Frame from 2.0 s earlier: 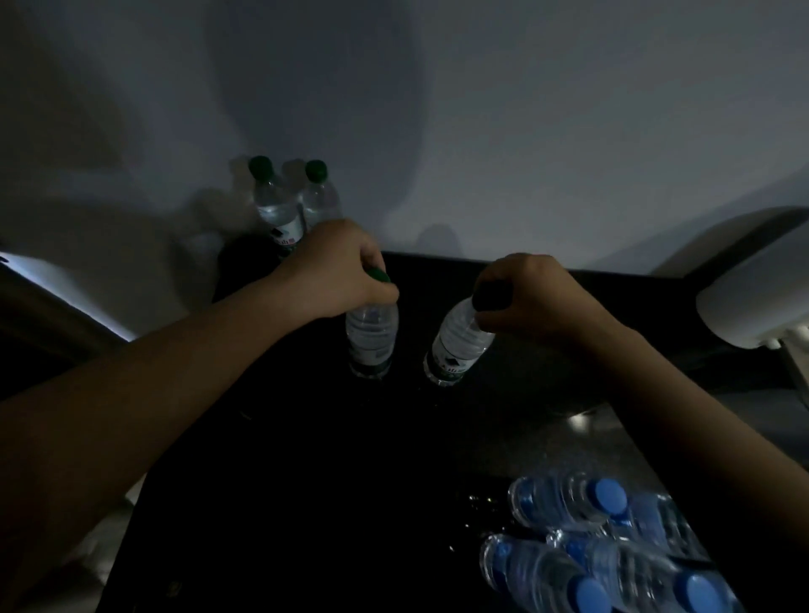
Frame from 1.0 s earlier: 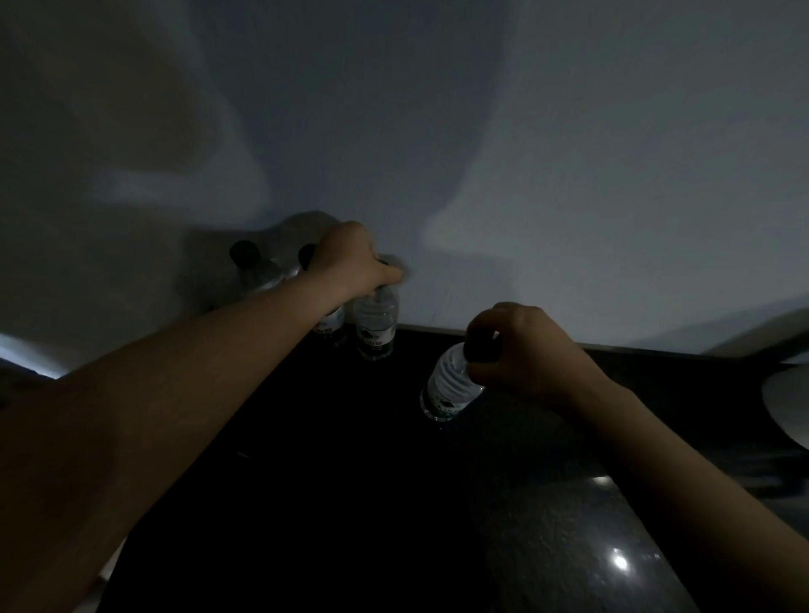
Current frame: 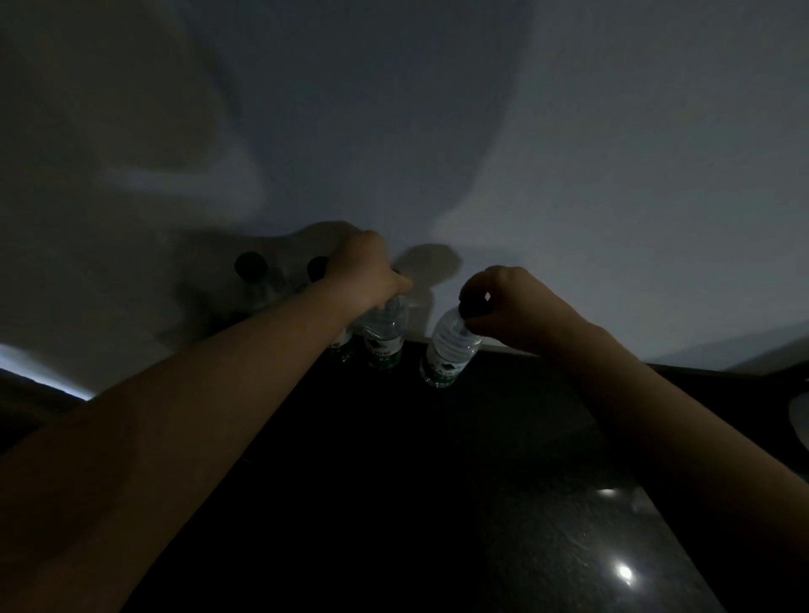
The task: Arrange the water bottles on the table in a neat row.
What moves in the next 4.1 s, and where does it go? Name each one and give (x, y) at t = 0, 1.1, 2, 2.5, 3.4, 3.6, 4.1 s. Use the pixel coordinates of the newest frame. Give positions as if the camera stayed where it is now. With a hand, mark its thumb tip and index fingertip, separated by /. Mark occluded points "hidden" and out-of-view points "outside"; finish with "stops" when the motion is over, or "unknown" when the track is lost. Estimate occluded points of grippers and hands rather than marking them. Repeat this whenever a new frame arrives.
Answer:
green-capped water bottle: (453, 344) (437, 329) stops
left hand: (405, 282)/(383, 285) (413, 279)/(387, 276) outside/(724, 549) outside outside outside outside
right hand: (468, 314)/(462, 298) (474, 323)/(467, 287) outside outside outside outside outside

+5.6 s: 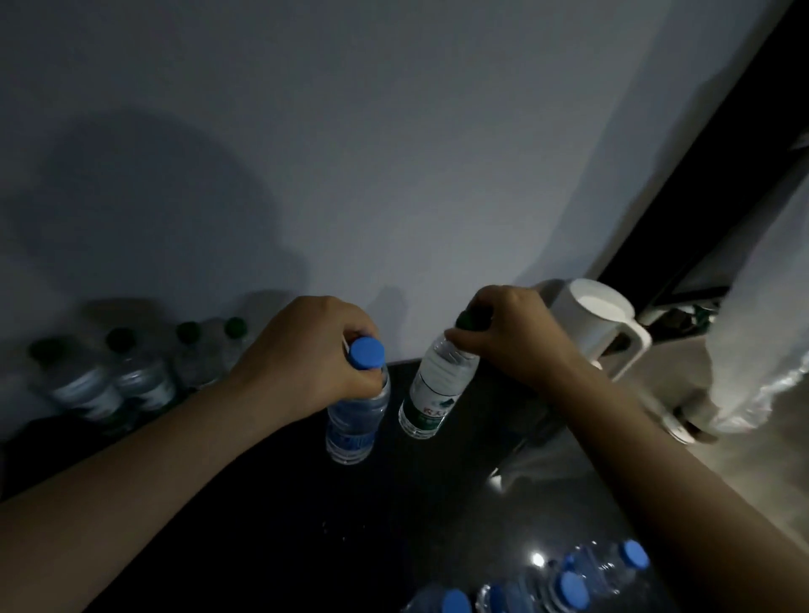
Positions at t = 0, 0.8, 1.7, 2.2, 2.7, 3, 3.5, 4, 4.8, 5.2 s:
green-capped water bottle: (440, 380) (284, 355) (282, 364) (296, 360) stops
blue-capped water bottle: (358, 407) (188, 438) (200, 442) (222, 438) (311, 412) (346, 389) (340, 366) (339, 358) stops
left hand: (376, 381)/(370, 365) (180, 408)/(169, 398) (189, 411)/(186, 397) (218, 410)/(214, 398) (316, 387)/(314, 375) (358, 365)/(352, 350) (354, 342)/(347, 330) (349, 335)/(341, 325) (346, 325)/(329, 323) (348, 328)/(331, 323)
right hand: (448, 329)/(465, 317) (275, 321)/(291, 311) (276, 334)/(289, 323) (316, 353)/(323, 335) (388, 411)/(396, 400) (418, 414)/(425, 407) (431, 421)/(436, 414) (428, 420)/(434, 416) (441, 430)/(448, 428) (436, 431)/(443, 427)

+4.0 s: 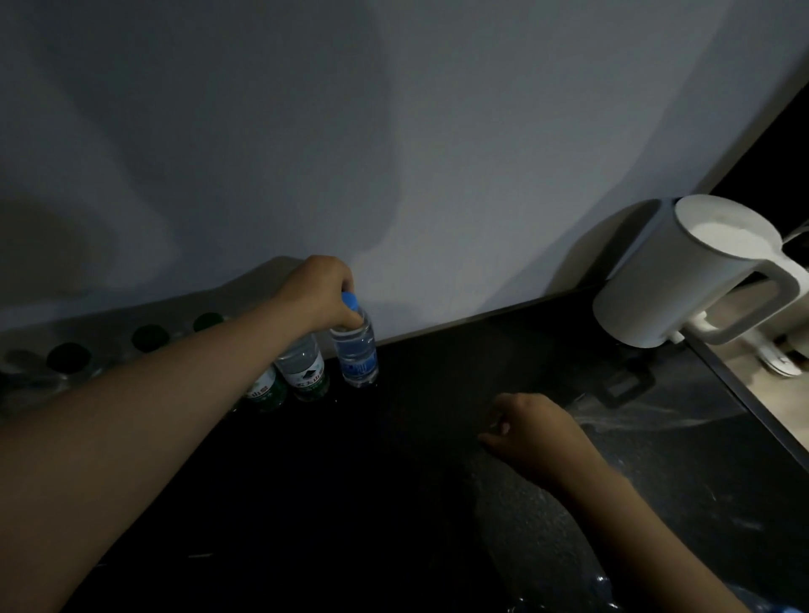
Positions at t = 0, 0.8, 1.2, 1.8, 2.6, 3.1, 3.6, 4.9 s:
blue-capped water bottle: outside outside outside outside outside outside outside (405, 358)
blue-capped water bottle: outside outside outside outside outside outside outside (305, 561)
left hand: (358, 320)/(347, 307) (353, 308)/(329, 309) (356, 311)/(332, 307) (384, 459)/(374, 420) outside outside outside (315, 573)/(296, 544)
right hand: (475, 430)/(482, 422) (493, 447)/(503, 442) (485, 451)/(495, 445) (534, 528)/(539, 509) outside outside outside/(689, 611) (404, 321)/(426, 306)

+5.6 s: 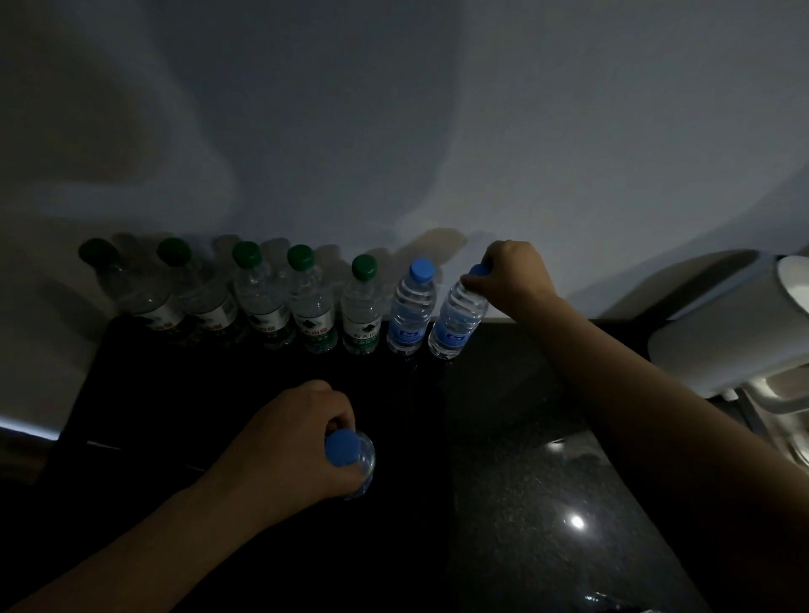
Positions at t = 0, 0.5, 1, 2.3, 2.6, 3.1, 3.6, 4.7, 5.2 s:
blue-capped water bottle: (353, 461) (366, 452) (451, 408) (502, 311) (500, 310) (501, 302) stops
blue-capped water bottle: outside outside outside outside outside outside outside outside (460, 566)
left hand: (367, 472)/(351, 441) (381, 462)/(372, 434) (482, 402)/(476, 381) (537, 292)/(529, 276) (528, 289)/(523, 270) (544, 346)/(547, 326) (550, 609)/(561, 563) outside outside
right hand: (467, 275)/(486, 269) (480, 304)/(501, 284) (571, 467)/(572, 447) (586, 467)/(590, 453) (583, 464)/(590, 452) (605, 496)/(614, 481) outside outside outside

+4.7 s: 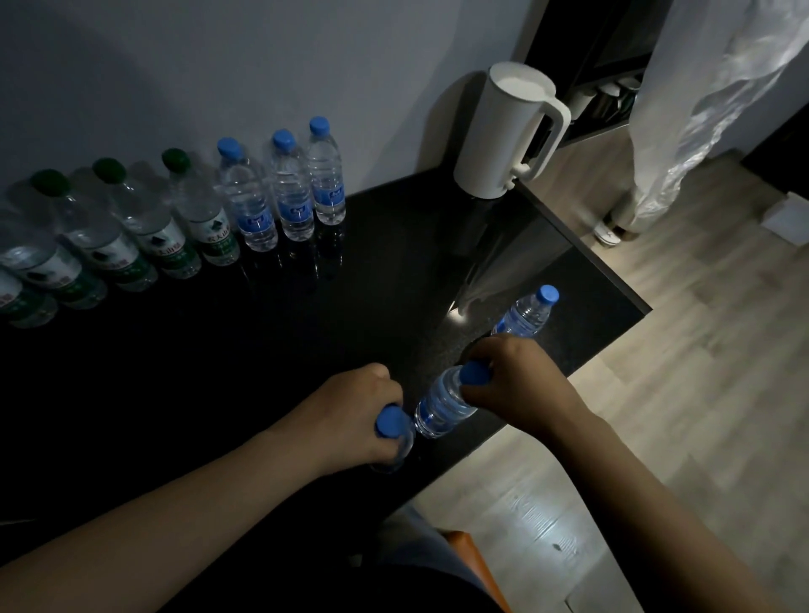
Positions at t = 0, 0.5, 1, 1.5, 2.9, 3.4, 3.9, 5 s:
blue-capped water bottle: (449, 399) (466, 308) (442, 222) (392, 173) (372, 159) stops
blue-capped water bottle: (393, 437) (366, 340) (347, 259) (329, 246) (360, 196) (398, 167) (398, 157) (389, 167)
left hand: (409, 443)/(400, 422) (375, 330)/(372, 312) (353, 238)/(349, 221) (332, 226)/(328, 209) (371, 160)/(361, 149) (410, 118)/(393, 116) (413, 109)/(399, 105) (406, 109)/(392, 108)
right hand: (465, 385)/(465, 363) (472, 270)/(495, 266) (438, 176)/(457, 170) (388, 135)/(401, 129) (434, 175)/(438, 165) (465, 205)/(469, 201) stops

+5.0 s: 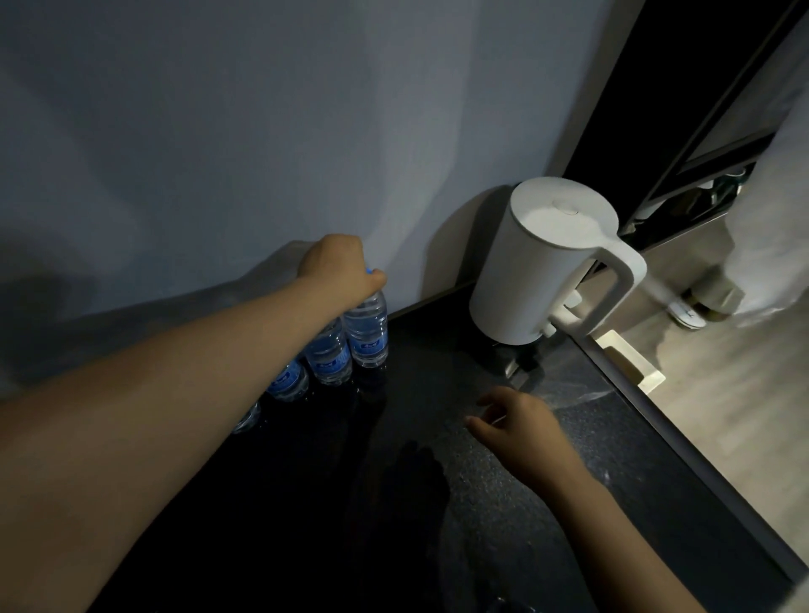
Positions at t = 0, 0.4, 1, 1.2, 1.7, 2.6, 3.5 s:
blue-capped water bottle: outside outside outside outside outside (437, 332) (409, 314)
left hand: (377, 269)/(355, 268) (377, 285)/(359, 276) (412, 567)/(395, 543) outside outside (303, 540)/(290, 531) (276, 521)/(265, 516)
right hand: (466, 414)/(475, 395) (484, 447)/(491, 420) outside outside outside (431, 310)/(449, 299) (398, 296)/(408, 270)

